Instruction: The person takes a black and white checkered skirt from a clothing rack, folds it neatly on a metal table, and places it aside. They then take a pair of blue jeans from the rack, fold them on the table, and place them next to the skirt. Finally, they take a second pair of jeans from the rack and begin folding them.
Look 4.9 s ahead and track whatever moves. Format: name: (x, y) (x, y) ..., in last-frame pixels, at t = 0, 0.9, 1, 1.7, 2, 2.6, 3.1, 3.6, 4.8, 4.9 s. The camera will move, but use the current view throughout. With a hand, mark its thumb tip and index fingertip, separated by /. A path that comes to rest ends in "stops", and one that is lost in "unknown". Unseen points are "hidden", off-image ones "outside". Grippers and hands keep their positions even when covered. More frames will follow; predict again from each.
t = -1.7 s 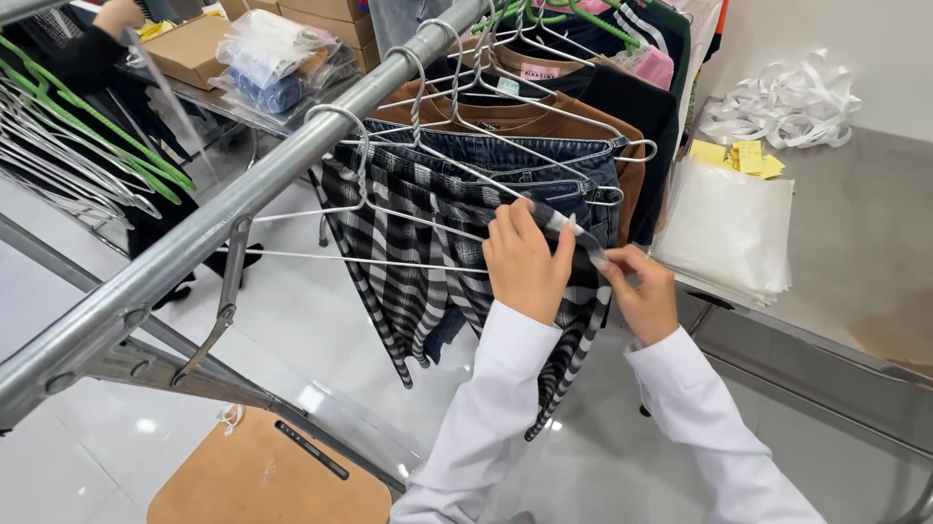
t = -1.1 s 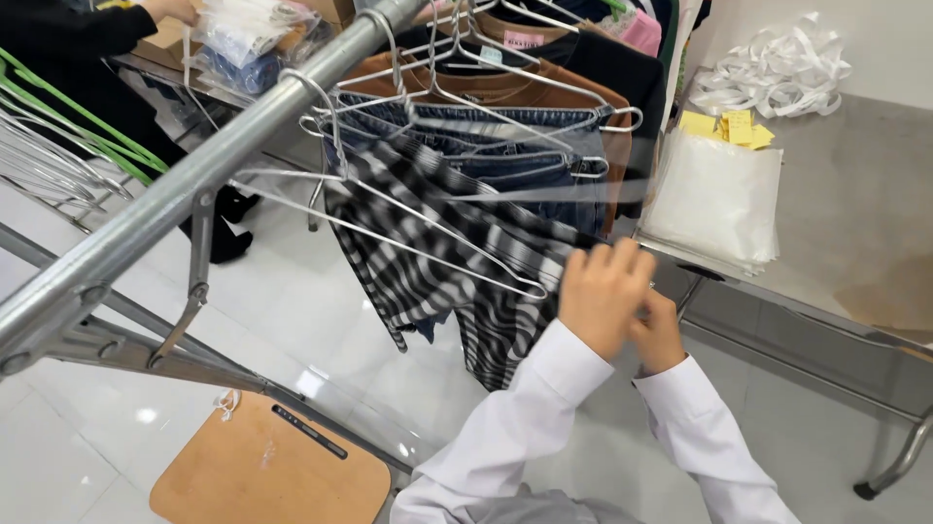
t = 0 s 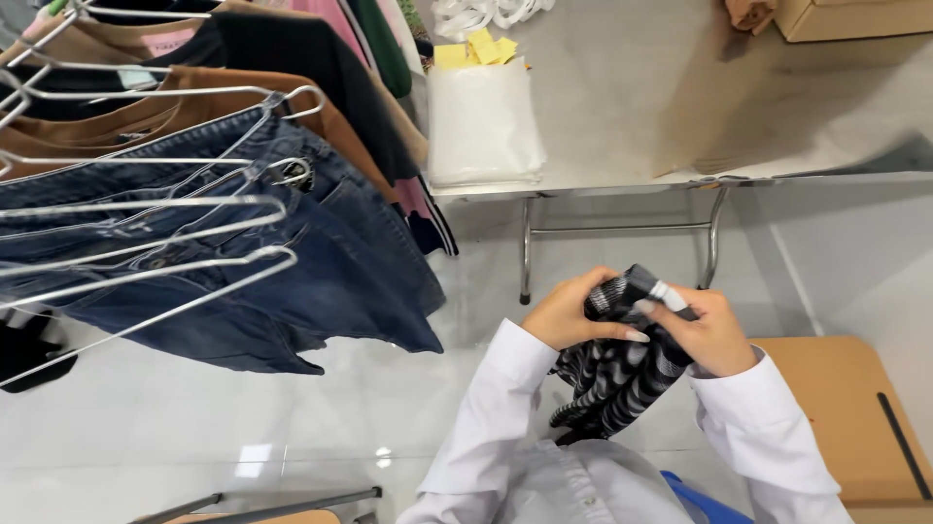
black and white checkered garment: (620, 357) (757, 320) (746, 323) (729, 311) (717, 308) (724, 289) (707, 302) (709, 323) (661, 342) (657, 340)
left hand: (637, 340)/(627, 286) (614, 300)/(617, 292) (614, 296)/(612, 289) (738, 274)/(717, 267) (755, 273)/(723, 251) (733, 288)/(723, 256) (744, 314)/(687, 258) (675, 335)/(663, 319) (611, 316)/(612, 307) (617, 312)/(616, 307)
right hand: (640, 306)/(644, 314) (890, 287)/(919, 320) (867, 300)/(869, 300) (740, 284)/(733, 287) (724, 301)/(714, 305) (716, 312)/(730, 287) (746, 273)/(745, 272) (747, 289)/(748, 272) (712, 306)/(697, 315) (699, 312)/(694, 313)

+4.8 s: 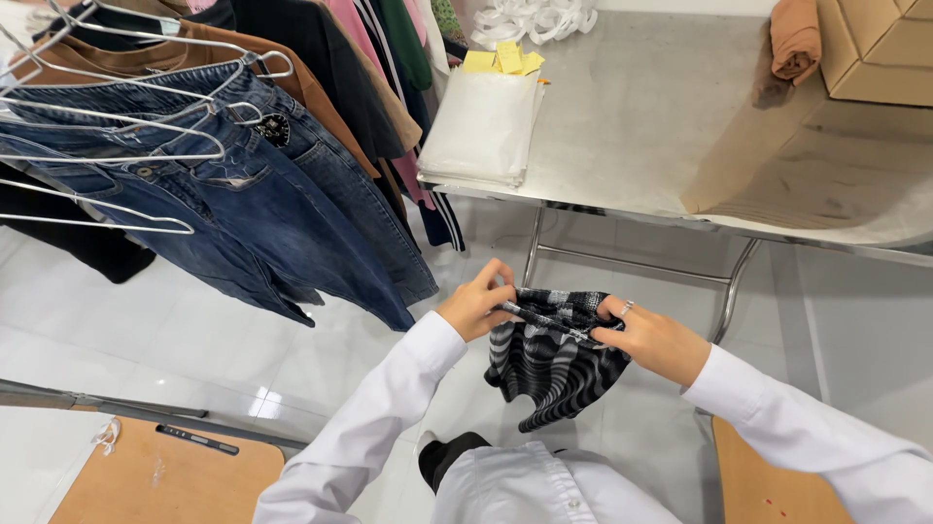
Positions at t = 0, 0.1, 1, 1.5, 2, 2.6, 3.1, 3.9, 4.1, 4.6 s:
black and white checkered garment: (558, 354) (558, 352) (575, 370) (558, 362) (555, 348) (583, 352) (587, 330) (626, 215) (632, 184) (654, 148)
left hand: (509, 314)/(507, 304) (514, 311)/(511, 304) (545, 353)/(542, 338) (545, 306)/(536, 306) (511, 298)/(520, 289) (528, 296)/(530, 312) (567, 300)/(565, 265) (613, 157)/(621, 122) (614, 132)/(619, 113) (635, 92)/(636, 82)
right hand: (614, 331)/(598, 336) (608, 337)/(604, 337) (612, 347)/(603, 344) (600, 355)/(590, 349) (629, 327)/(629, 325) (639, 332)/(652, 316) (674, 307)/(679, 294) (718, 170)/(729, 154) (717, 143)/(745, 84) (723, 117)/(721, 99)

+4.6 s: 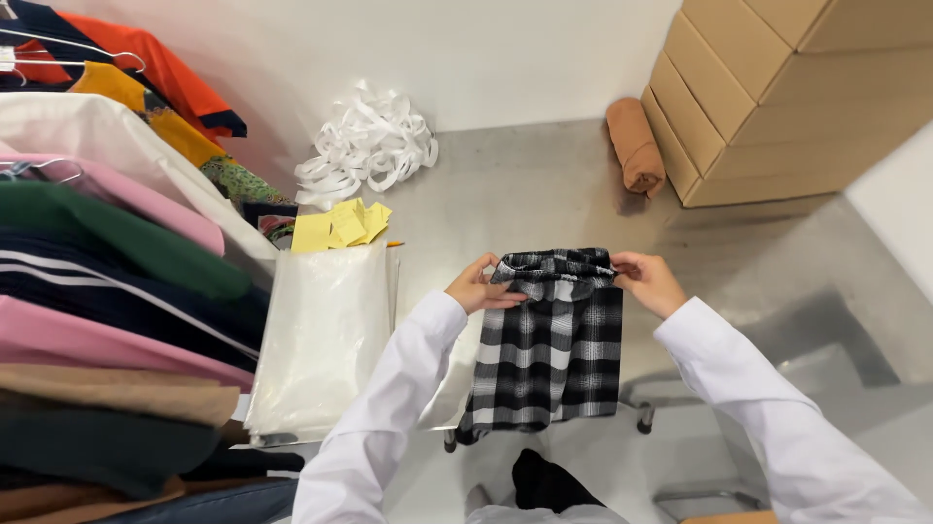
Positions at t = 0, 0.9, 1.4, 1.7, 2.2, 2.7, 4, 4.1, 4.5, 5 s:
black and white checkered garment: (548, 342) (546, 307) (541, 328) (538, 328) (540, 340) (544, 336) (540, 346) (539, 347) (540, 339) (541, 333)
left hand: (508, 287)/(506, 273) (502, 224)/(499, 214) (500, 257)/(500, 255) (503, 267)/(496, 235) (505, 290)/(506, 277) (517, 311)/(508, 303) (511, 305)/(505, 290) (503, 306)/(503, 279) (499, 285)/(507, 264) (508, 263)/(510, 256)
right hand: (610, 282)/(602, 262) (577, 215)/(571, 203) (570, 248)/(566, 255) (542, 262)/(539, 235) (556, 287)/(553, 269) (556, 309)/(552, 293) (536, 299)/(529, 277) (536, 302)/(527, 277) (540, 286)/(529, 261) (533, 270)/(528, 249)

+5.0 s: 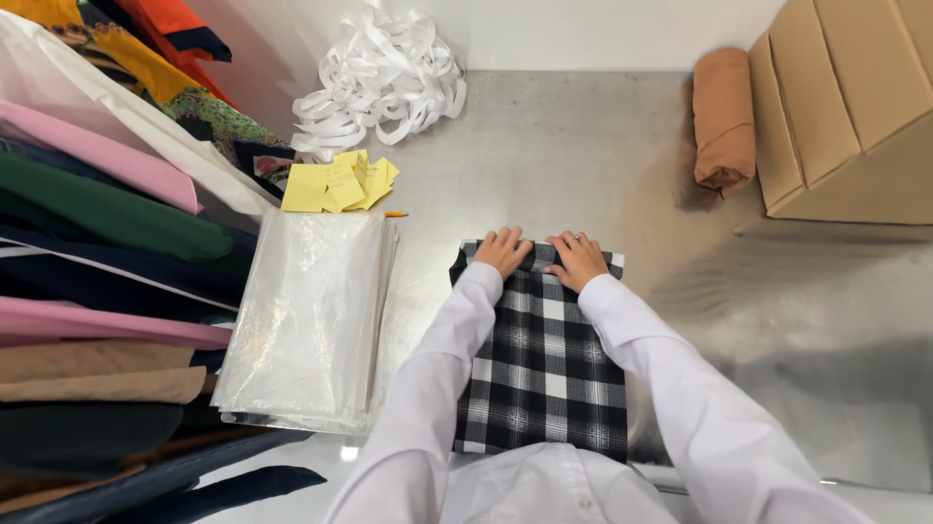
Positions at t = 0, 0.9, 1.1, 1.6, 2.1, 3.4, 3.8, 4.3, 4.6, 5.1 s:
black and white checkered garment: (542, 346) (540, 356) (537, 357) (532, 375) (536, 373) (529, 362) stops
left hand: (519, 253)/(522, 247) (517, 305)/(524, 274) (509, 282)/(521, 276) (495, 318)/(510, 299) (508, 338)/(500, 298) (490, 320)/(499, 279) (477, 297)/(497, 270) (480, 305)/(496, 268) (510, 312)/(498, 269) (499, 324)/(496, 278)
right hand: (548, 268)/(547, 240) (546, 301)/(545, 265) (557, 301)/(548, 270) (545, 333)/(546, 302) (551, 341)/(537, 307) (561, 298)/(549, 285) (584, 319)/(575, 290) (583, 328)/(581, 286) (593, 285)/(586, 276) (615, 319)/(644, 283)

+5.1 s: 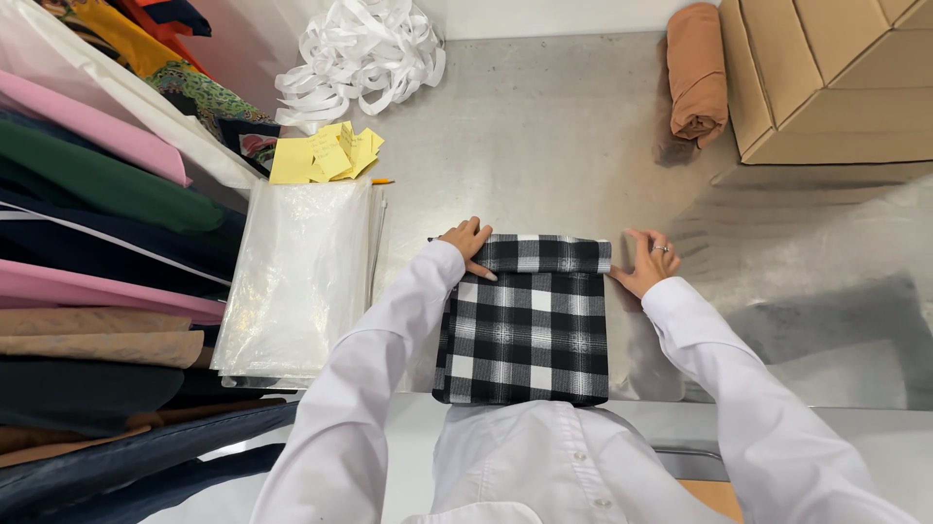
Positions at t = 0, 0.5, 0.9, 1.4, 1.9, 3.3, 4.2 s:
black and white checkered garment: (523, 316) (522, 320) (523, 322) (517, 329) (517, 328) (526, 298) (519, 293)
left hand: (492, 281)/(486, 237) (489, 276)/(490, 246) (474, 280)/(491, 257) (490, 276)/(490, 280) (496, 298)/(489, 253) (482, 233)/(500, 210) (481, 252)/(453, 241)
right hand: (603, 269)/(629, 233) (606, 262)/(631, 232) (605, 255)/(628, 228) (561, 284)/(560, 247) (544, 322)/(550, 277) (555, 276)/(551, 236) (495, 266)/(515, 221)

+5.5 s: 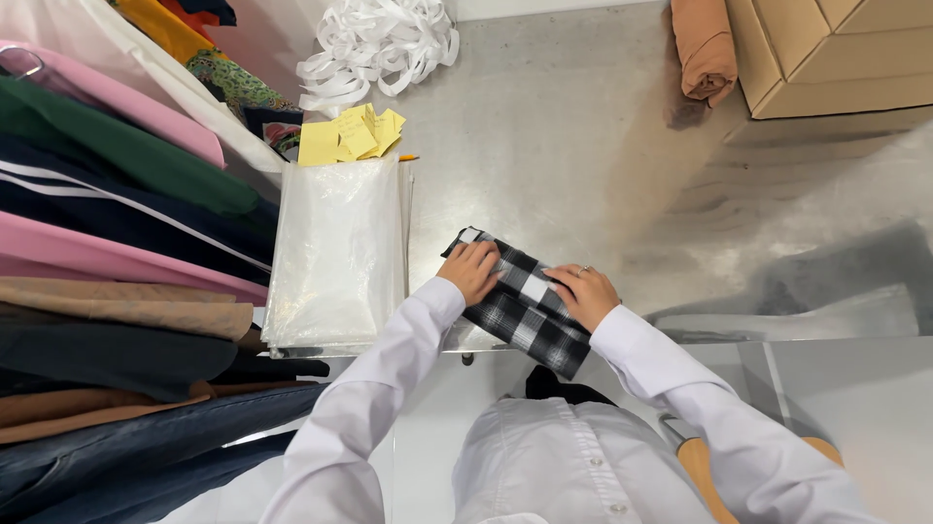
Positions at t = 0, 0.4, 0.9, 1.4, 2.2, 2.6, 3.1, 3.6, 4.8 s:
black and white checkered garment: (525, 295) (524, 297) (573, 220) (565, 215) (586, 114) (580, 57) (579, 41) (582, 49) (582, 49)
left hand: (503, 274)/(498, 258) (501, 272)/(508, 245) (516, 258)/(504, 244) (571, 217)/(553, 217) (549, 152)/(550, 144) (543, 129)/(547, 124) (527, 132)/(532, 128) (527, 122)/(535, 115) (258, 489)/(281, 495)
right hand: (554, 286)/(544, 272) (532, 305)/(550, 271) (583, 250)/(590, 219) (588, 258)/(569, 239) (574, 180)/(566, 152) (568, 127)/(559, 99) (560, 115)/(560, 89) (671, 84)/(660, 77) (629, 456)/(614, 437)

